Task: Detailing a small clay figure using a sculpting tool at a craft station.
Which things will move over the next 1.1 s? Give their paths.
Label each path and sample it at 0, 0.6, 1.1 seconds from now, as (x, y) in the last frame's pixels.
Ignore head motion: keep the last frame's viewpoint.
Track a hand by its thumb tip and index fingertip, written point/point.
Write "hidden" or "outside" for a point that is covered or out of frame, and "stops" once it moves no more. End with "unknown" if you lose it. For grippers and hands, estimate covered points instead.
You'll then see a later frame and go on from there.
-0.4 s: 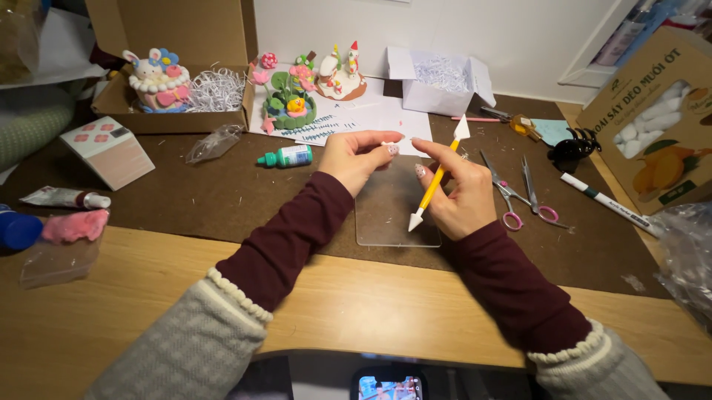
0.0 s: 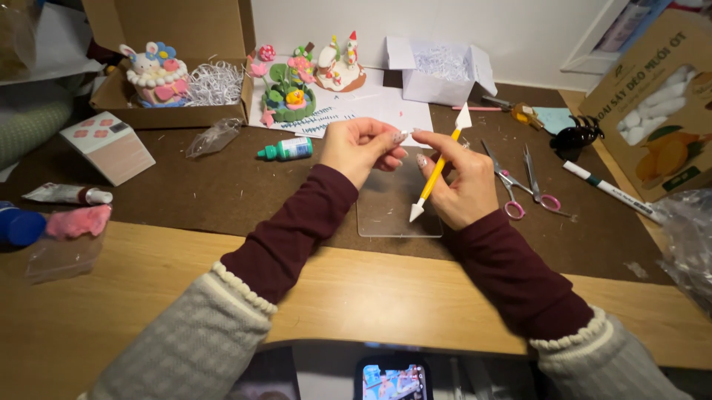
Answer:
left hand: (399, 137)/(400, 138) (401, 137)/(397, 153) (391, 127)/(391, 129)

